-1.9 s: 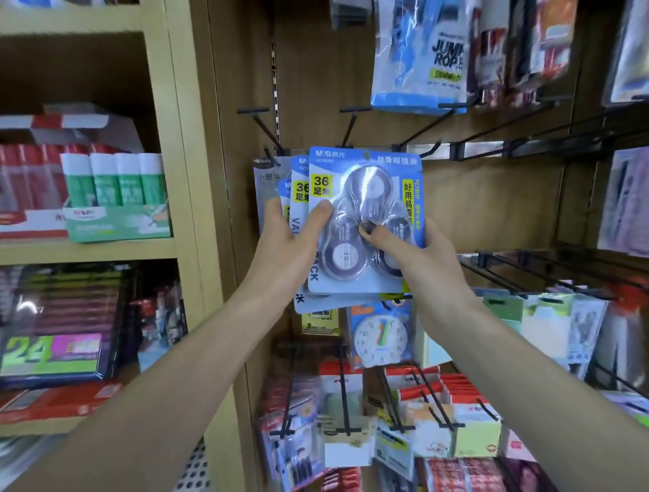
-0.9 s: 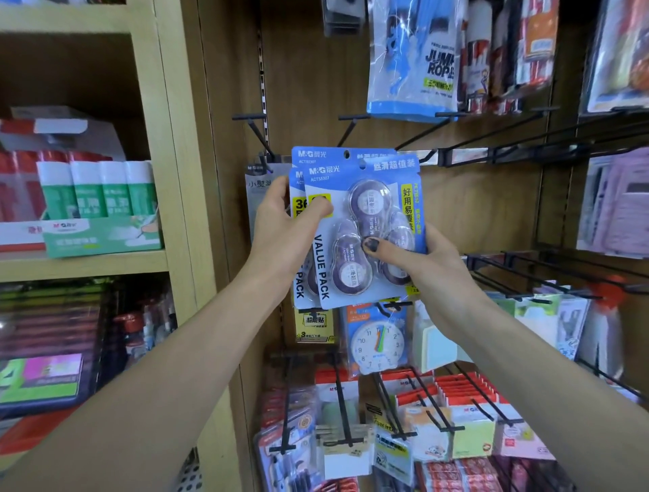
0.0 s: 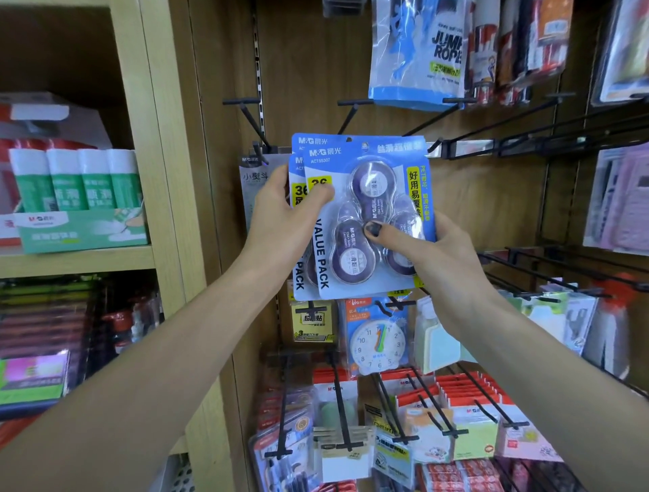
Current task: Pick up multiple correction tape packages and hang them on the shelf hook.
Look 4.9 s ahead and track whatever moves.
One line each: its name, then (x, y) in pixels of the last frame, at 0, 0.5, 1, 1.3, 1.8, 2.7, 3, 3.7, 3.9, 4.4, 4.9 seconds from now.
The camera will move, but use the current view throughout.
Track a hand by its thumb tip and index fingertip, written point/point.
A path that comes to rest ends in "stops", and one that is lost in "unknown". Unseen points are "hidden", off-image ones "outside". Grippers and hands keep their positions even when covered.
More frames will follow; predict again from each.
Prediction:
stack of blue correction tape packs: (365, 221) (364, 218) (359, 227) (351, 234) (360, 232) (361, 223) (358, 222) (353, 211) (350, 211) (359, 223) (351, 210)
left hand: (322, 194)/(323, 174) (336, 194)/(290, 178) (332, 210)/(291, 193) (330, 210)/(299, 209) (345, 204)/(332, 208) (322, 198)/(308, 163) (316, 196)/(294, 147) (345, 205)/(310, 201) (348, 205)/(319, 206) (342, 254)/(323, 229) (337, 240)/(306, 213)
right hand: (371, 232)/(382, 215) (361, 230)/(373, 218) (359, 240)/(362, 232) (340, 232)/(349, 231) (359, 232)/(361, 231) (366, 239)/(377, 205) (362, 233)/(374, 203) (343, 216)/(363, 206) (337, 209)/(366, 204) (364, 234)/(373, 216) (358, 226)/(366, 209)

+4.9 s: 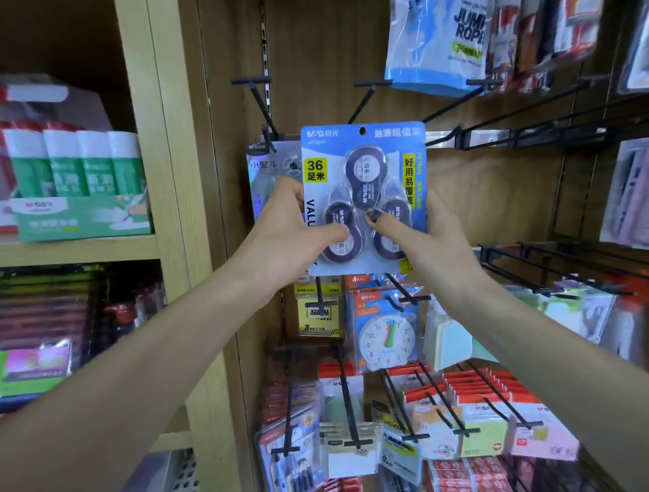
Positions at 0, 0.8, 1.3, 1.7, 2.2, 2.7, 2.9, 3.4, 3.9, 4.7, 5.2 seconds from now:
stack of blue correction tape packs: (365, 200) (355, 198) (349, 197) (349, 202) hidden hidden hidden hidden hidden hidden hidden
left hand: (349, 231)/(317, 202) (342, 221)/(318, 193) (339, 232)/(328, 213) (294, 248)/(300, 234) outside outside outside outside outside outside outside
right hand: (373, 216)/(381, 199) (353, 204)/(369, 202) (353, 208)/(367, 225) (356, 207)/(382, 190) outside outside outside outside outside outside outside

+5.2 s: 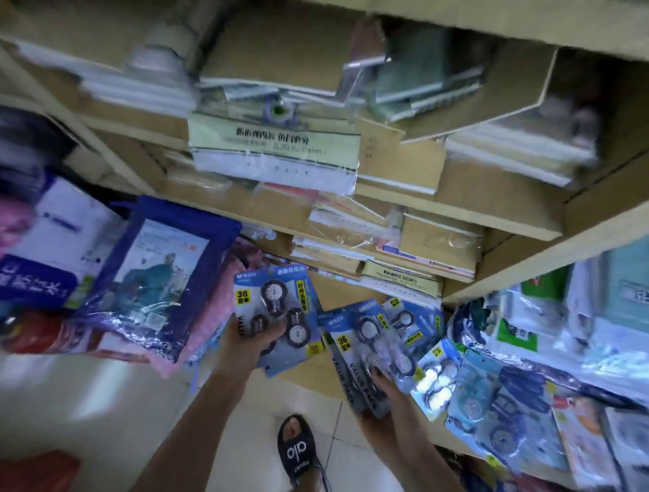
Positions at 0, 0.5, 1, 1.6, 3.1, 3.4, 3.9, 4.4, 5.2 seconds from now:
blue correction tape value packs: (277, 315) (389, 254) outside outside hidden hidden hidden hidden hidden
blue correction tape value packs: (369, 352) (492, 295) outside outside hidden hidden hidden hidden hidden
left hand: (287, 330)/(276, 315) (422, 290)/(401, 253) outside outside unknown
right hand: (367, 374)/(356, 361) (516, 365)/(491, 322) outside unknown

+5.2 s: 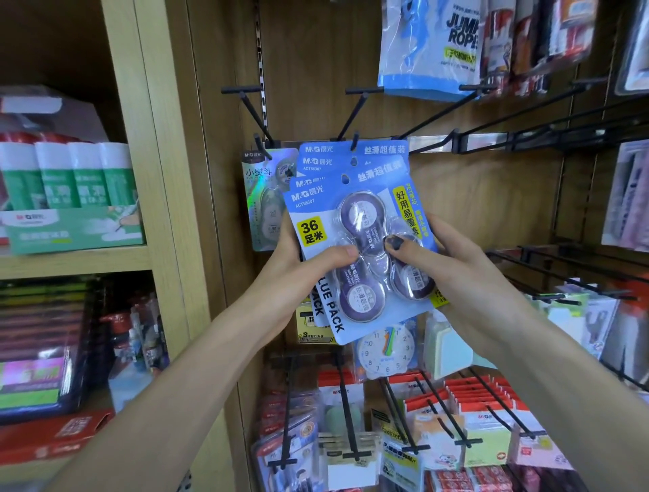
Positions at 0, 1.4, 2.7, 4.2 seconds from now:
blue correction tape value packs: (365, 252) (365, 239) (360, 215) (362, 235)
left hand: (354, 258)/(331, 203) (355, 252)/(335, 200) (361, 209)/(323, 174) (348, 240)/(294, 152)
right hand: (391, 243)/(385, 217) (395, 239)/(389, 201) (373, 209)/(369, 218) (385, 246)/(383, 202)

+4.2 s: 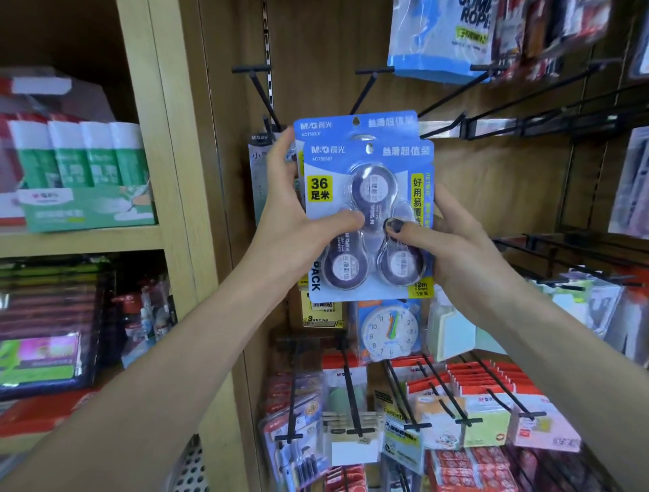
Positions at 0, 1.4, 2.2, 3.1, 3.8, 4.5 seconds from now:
blue correction tape value packs: (369, 217) (363, 211) (368, 182) (357, 188) hidden hidden
left hand: (355, 222)/(302, 133) (358, 207)/(335, 197) (353, 179)/(324, 151) (341, 198)/(318, 173) (269, 484)/(273, 475) outside
right hand: (392, 228)/(390, 185) (365, 210)/(372, 191) (382, 185)/(388, 169) (373, 192)/(381, 189) (324, 490)/(313, 465) outside

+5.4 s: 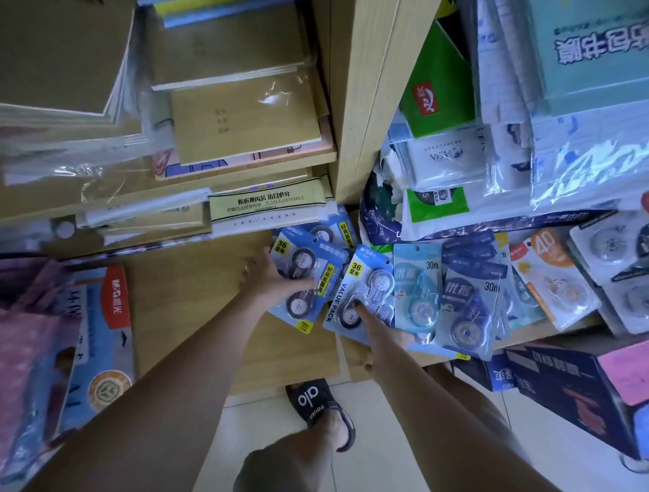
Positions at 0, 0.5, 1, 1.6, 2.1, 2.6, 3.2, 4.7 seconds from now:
blue correction tape three-pack: (301, 279) (313, 278) (312, 279) (276, 307) (265, 320) (261, 321) (259, 313) (292, 337)
blue correction tape three-pack: (366, 302) (363, 298) (362, 300) (339, 312) (344, 280) (316, 272) (320, 274) (309, 293)
left hand: (317, 283)/(277, 256) (318, 269)/(295, 250) (317, 268)/(296, 254) (279, 302)/(272, 287) (271, 318)/(263, 302) (266, 309)/(259, 300) (268, 300)/(250, 271) (290, 299)/(289, 300)

